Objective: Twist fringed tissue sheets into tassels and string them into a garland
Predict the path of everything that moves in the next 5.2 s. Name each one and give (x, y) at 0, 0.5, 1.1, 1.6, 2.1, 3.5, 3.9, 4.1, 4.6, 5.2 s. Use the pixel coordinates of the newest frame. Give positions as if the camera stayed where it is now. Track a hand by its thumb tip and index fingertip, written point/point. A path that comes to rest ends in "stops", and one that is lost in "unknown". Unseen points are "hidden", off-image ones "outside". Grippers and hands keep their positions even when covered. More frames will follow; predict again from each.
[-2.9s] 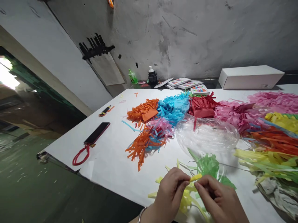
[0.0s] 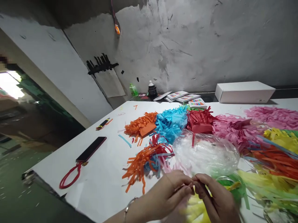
pink tissue tassel: (179, 204) (181, 219) (183, 217) (181, 219) (183, 221) (198, 180) stops
orange tissue tassel: (138, 166) (138, 166) (138, 166) (138, 166) (138, 166) (138, 164) (164, 197) (156, 197) (152, 187) (160, 216)
red tissue tassel: (158, 149) (158, 149) (158, 149) (158, 149) (158, 149) (158, 149) (158, 149) (158, 149) (156, 147) (176, 187)
metal threading needle: (199, 172) (192, 185) (191, 188) (190, 185) (190, 183) hidden (183, 187) (182, 186) (177, 191) (184, 180)
left hand: (190, 188)/(198, 188) (189, 187)/(189, 187) (191, 191)/(193, 190) (188, 189)/(192, 188) (193, 198)/(196, 193) (142, 143)/(144, 143) (169, 177)/(171, 179) (170, 167)/(174, 170) (167, 157)/(169, 160) (180, 178)/(177, 178)
right hand: (198, 186)/(193, 180) (195, 195)/(192, 199) (193, 196)/(194, 206) (192, 193)/(190, 181) (191, 191)/(190, 196) unknown

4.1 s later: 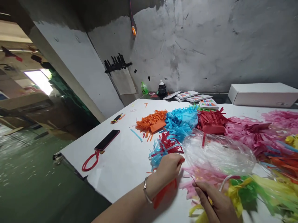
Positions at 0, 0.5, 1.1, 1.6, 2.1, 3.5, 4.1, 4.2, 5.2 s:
orange tissue tassel: (165, 189) (162, 178) (173, 202) (175, 203) (176, 204) (177, 204) (176, 204) (176, 204) (176, 208)
red tissue tassel: (170, 144) (168, 142) (189, 178) (191, 178) stops
metal threading needle: (193, 180) (188, 184) (196, 175) (197, 177) (197, 179) hidden hidden hidden hidden
left hand: (180, 163)/(184, 165) (177, 152)/(179, 156) (193, 172)/(189, 172) (194, 173)/(190, 174) (193, 174)/(190, 174) (193, 172)/(190, 174) (193, 173)/(189, 175) (193, 173)/(190, 175) (195, 178)/(193, 182)
right hand: (199, 193)/(194, 187) (196, 195)/(189, 190) (201, 187)/(195, 183) stops

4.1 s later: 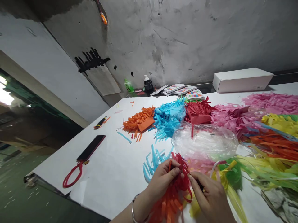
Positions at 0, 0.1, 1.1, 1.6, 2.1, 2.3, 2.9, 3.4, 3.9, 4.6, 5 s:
orange tissue tassel: (165, 204) (165, 205) (166, 208) (168, 208) (165, 199) (168, 209) (147, 199) (143, 192) (158, 212) (179, 213) (175, 216)
red tissue tassel: (182, 173) (182, 174) (181, 174) (181, 175) (182, 175) (184, 175) (171, 170) (184, 172) (188, 170) stops
blue tissue tassel: (154, 164) (154, 164) (154, 164) (154, 164) (154, 164) (154, 164) (154, 164) (140, 166) (160, 190) (182, 190) (174, 188)
left hand: (181, 168)/(179, 170) (181, 169)/(179, 170) (184, 173)/(183, 176) (184, 177)/(186, 180) (170, 161)/(169, 168) (178, 177)/(180, 182) (151, 170)/(161, 163) (139, 168)/(147, 161) (167, 185)/(168, 186) (189, 193)/(195, 192) (181, 182)/(183, 183)
right hand: (191, 179)/(187, 182) (191, 179)/(187, 182) (190, 180)/(187, 185) (189, 178)/(186, 181) (196, 174)/(193, 178) (191, 181)/(185, 171) (190, 184)/(182, 180) (200, 175)/(196, 171) (196, 177)/(194, 181) (192, 184)/(187, 185) (191, 189)/(186, 187)

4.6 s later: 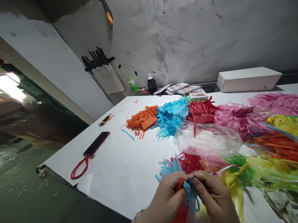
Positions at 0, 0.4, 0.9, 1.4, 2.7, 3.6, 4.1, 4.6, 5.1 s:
orange tissue tassel: (181, 208) (176, 210) (172, 214) (171, 211) (172, 212) (169, 210) (174, 207) stops
blue tissue tassel: (184, 183) (178, 180) (181, 191) (184, 192) (185, 198) (187, 186) (185, 189) (185, 189) (184, 187)
left hand: (191, 189)/(196, 189) (183, 178)/(185, 179) (179, 170)/(183, 181) (181, 174)/(181, 183) (185, 184)/(188, 185) (180, 176)/(178, 170) (178, 173)/(188, 177) (182, 175)/(190, 179) (189, 186)/(183, 190)
right hand: (194, 180)/(189, 181) (192, 186)/(187, 184) (192, 186)/(186, 186) (194, 186)/(188, 188) (188, 178)/(188, 184) (200, 175)/(196, 169) (191, 189)/(185, 183) (192, 192)/(184, 185) (186, 184)/(185, 182)

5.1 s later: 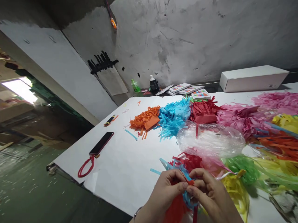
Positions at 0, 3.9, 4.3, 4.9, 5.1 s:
tassel garland on white ribbon: (237, 183) outside (297, 172) (238, 157) (224, 168)
left hand: (190, 185)/(185, 188) outside (223, 130)/(228, 140) (218, 188)/(203, 175) (201, 168)/(191, 167)

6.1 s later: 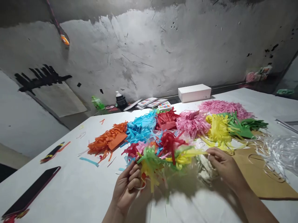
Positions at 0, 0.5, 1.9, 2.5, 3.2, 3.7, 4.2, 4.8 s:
tassel garland on white ribbon: (161, 156) (157, 164) (152, 172) (156, 163) (149, 183) (153, 196) (147, 197) (152, 209)
left hand: (133, 165)/(129, 169) (122, 171)/(116, 177) (120, 174)/(123, 172) (124, 172)/(122, 177) (116, 180)/(120, 183) (121, 176)/(123, 179) (119, 178)/(119, 185) (118, 182)/(118, 189)
right hand: (206, 155)/(204, 158) (254, 159)/(251, 168) (205, 157)/(200, 154) (218, 139)/(220, 144) (223, 163)/(227, 166) (207, 160)/(207, 160) (174, 170)/(176, 180) (188, 174)/(191, 177)

